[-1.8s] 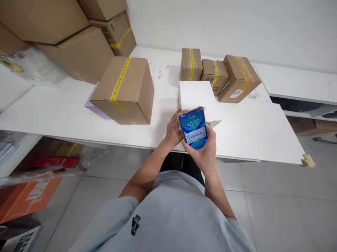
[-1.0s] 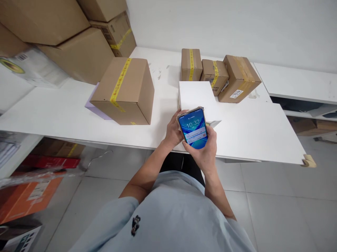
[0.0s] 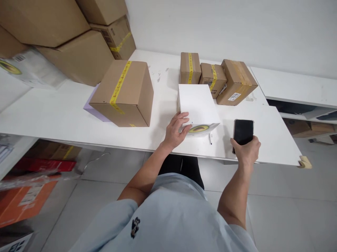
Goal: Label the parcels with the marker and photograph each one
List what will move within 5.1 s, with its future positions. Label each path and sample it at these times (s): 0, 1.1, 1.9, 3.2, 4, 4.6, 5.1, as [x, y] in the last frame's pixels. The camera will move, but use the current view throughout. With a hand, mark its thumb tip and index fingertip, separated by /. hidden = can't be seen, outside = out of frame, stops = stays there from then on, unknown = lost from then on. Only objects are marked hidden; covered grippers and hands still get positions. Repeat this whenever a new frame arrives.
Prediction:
black smartphone: [243, 134] [243, 142] stops
white box with avocado picture: [197, 109] [192, 109] [137, 97] [135, 94] stops
white marker with blue cap: [211, 139] hidden [152, 112] [200, 112] [212, 117] [217, 134] [220, 135]
long brown box with yellow tape: [190, 69] [190, 69] [190, 69] [186, 72] [183, 120] [189, 126] [190, 127]
left hand: [191, 127]/[188, 122] [181, 123]/[180, 118] [122, 108]/[123, 101] [192, 70]/[184, 64] [176, 141]/[159, 118] [170, 130]/[159, 113] [166, 131]/[161, 114]
right hand: [231, 139]/[249, 137] [204, 124]/[206, 125] [152, 106]/[153, 110] [193, 110]/[193, 112] [210, 108]/[206, 114] [214, 127]/[214, 132] [215, 128]/[218, 136]

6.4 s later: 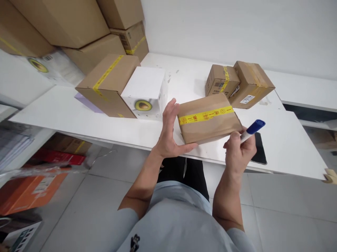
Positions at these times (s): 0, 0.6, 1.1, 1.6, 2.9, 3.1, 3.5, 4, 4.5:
white marker with blue cap: [246, 135] [251, 135] [252, 150] [270, 149] [274, 136] [287, 138] [287, 137] [276, 136] [272, 135]
long brown box with yellow tape: [209, 119] [210, 121] [199, 127] [199, 127] [187, 126] stops
left hand: [197, 146]/[178, 104] [197, 147]/[182, 112] [203, 148]/[200, 120] [206, 147]/[204, 122] [201, 139]/[214, 130] [201, 138]/[214, 130] stops
right hand: [233, 132]/[233, 129] [241, 133]/[242, 126] [221, 151]/[229, 133] [221, 144]/[230, 132] [259, 134]/[246, 136] [287, 143]/[255, 137] [247, 139]/[245, 139] [237, 136]/[235, 135] [234, 136]/[232, 134]

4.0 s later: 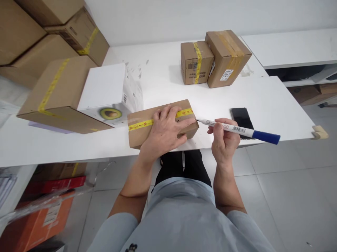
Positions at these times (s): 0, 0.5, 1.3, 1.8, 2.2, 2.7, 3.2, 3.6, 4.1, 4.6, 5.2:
black smartphone: [243, 120] [243, 120] [243, 120] [243, 120] [244, 122] [241, 122] [240, 124] [232, 131] [198, 150] [196, 152] [191, 148]
white marker with blue cap: [237, 130] [234, 128] [245, 129] [211, 119] stops
left hand: [184, 133]/[192, 121] [184, 132]/[191, 122] [184, 132]/[192, 122] [184, 132]/[192, 122] [184, 132]/[192, 122] [183, 132]/[191, 122] [183, 132]/[192, 122] [183, 132]/[192, 122] [186, 131]/[189, 119] [188, 131]/[187, 115] [190, 131]/[186, 115]
right hand: [216, 124]/[214, 122] [213, 124]/[212, 122] [227, 119]/[226, 114] [212, 119]/[207, 113] [226, 120]/[236, 112] [231, 123]/[251, 119] [233, 130]/[249, 129] [227, 140]/[241, 134] [189, 162]/[211, 135] [185, 154]/[207, 131] [179, 151]/[200, 132]

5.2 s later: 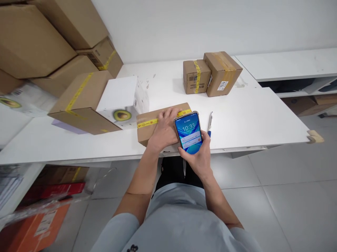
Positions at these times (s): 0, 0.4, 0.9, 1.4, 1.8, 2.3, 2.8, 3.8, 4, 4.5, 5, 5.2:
black smartphone: [189, 133] [193, 133] [192, 132] [200, 129] [240, 127] [240, 130] [242, 132] stops
long brown box with yellow tape: [164, 124] [164, 125] [164, 125] [164, 125] [167, 126] [168, 126] [178, 108] [151, 101] stops
small printed brown box with yellow tape: [196, 76] [196, 76] [196, 76] [196, 76] [196, 76] [196, 76] [196, 76] [197, 73] [196, 75] [190, 74] [188, 86] [187, 112]
left hand: [190, 129]/[187, 116] [192, 130]/[186, 115] [190, 130]/[187, 116] [185, 130]/[189, 121] [184, 131]/[192, 120] [185, 134]/[193, 122] [162, 116]/[177, 116] [198, 85]/[196, 75] [208, 75]/[207, 64] [206, 69]/[197, 66] [204, 92]/[195, 82] [204, 125]/[193, 112]
right hand: [180, 147]/[199, 131] [185, 146]/[203, 129] [184, 145]/[203, 128] [191, 141]/[210, 126] [228, 133]/[247, 127] [229, 130]/[242, 127] [190, 118]/[188, 116] [204, 125]/[206, 121] [200, 130]/[201, 127] [207, 129]/[204, 128] [210, 130]/[209, 124] [209, 131]/[208, 125]

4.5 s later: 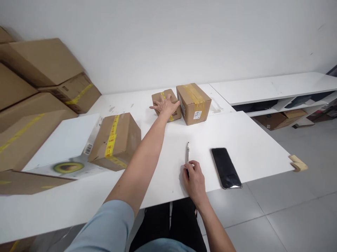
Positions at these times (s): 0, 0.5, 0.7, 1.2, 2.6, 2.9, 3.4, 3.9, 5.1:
white marker with blue cap: [187, 157] [188, 163] [187, 167] [196, 166] [168, 197] [177, 192] [169, 199] [164, 200] [148, 235]
small printed brown box with yellow tape: [166, 106] [158, 124] [157, 156] [157, 160] [161, 162] [164, 160] [159, 165] [159, 165] [149, 173]
left hand: [180, 102]/[171, 98] [175, 130]/[165, 120] [178, 172]/[163, 156] [125, 179]/[130, 165] [148, 189]/[138, 167] [150, 190]/[138, 171] [150, 190]/[143, 172] [150, 187]/[143, 176] [150, 195]/[148, 187]
right hand: [187, 169]/[183, 167] [191, 169]/[189, 161] [190, 169]/[189, 161] [202, 168]/[205, 157] [175, 185]/[182, 169] [179, 183]/[185, 172] [177, 182]/[183, 165] [176, 179]/[180, 167] [169, 193]/[169, 184]

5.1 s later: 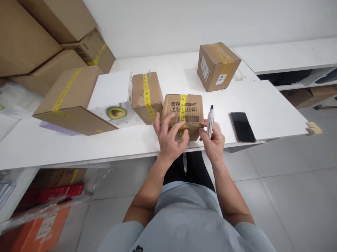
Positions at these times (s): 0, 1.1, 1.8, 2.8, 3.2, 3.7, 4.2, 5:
black smartphone: [243, 127] [243, 127] [243, 127] [243, 127] [243, 127] [243, 127] [241, 125] [221, 144]
white marker with blue cap: [210, 122] [216, 153] [214, 147] [204, 135] [215, 129] [207, 125] [199, 132] [199, 132]
left hand: [186, 130]/[184, 124] [190, 123]/[186, 122] [190, 123]/[187, 122] [190, 123]/[186, 122] [190, 123]/[186, 122] [191, 123]/[188, 121] [191, 123]/[187, 121] [192, 120]/[188, 117]
right hand: [200, 130]/[200, 124] [211, 147]/[212, 140] [206, 139]/[210, 134] [208, 128]/[209, 129] [219, 123]/[219, 117] [209, 126]/[205, 119] [231, 127]/[248, 126] [234, 139]/[215, 136]

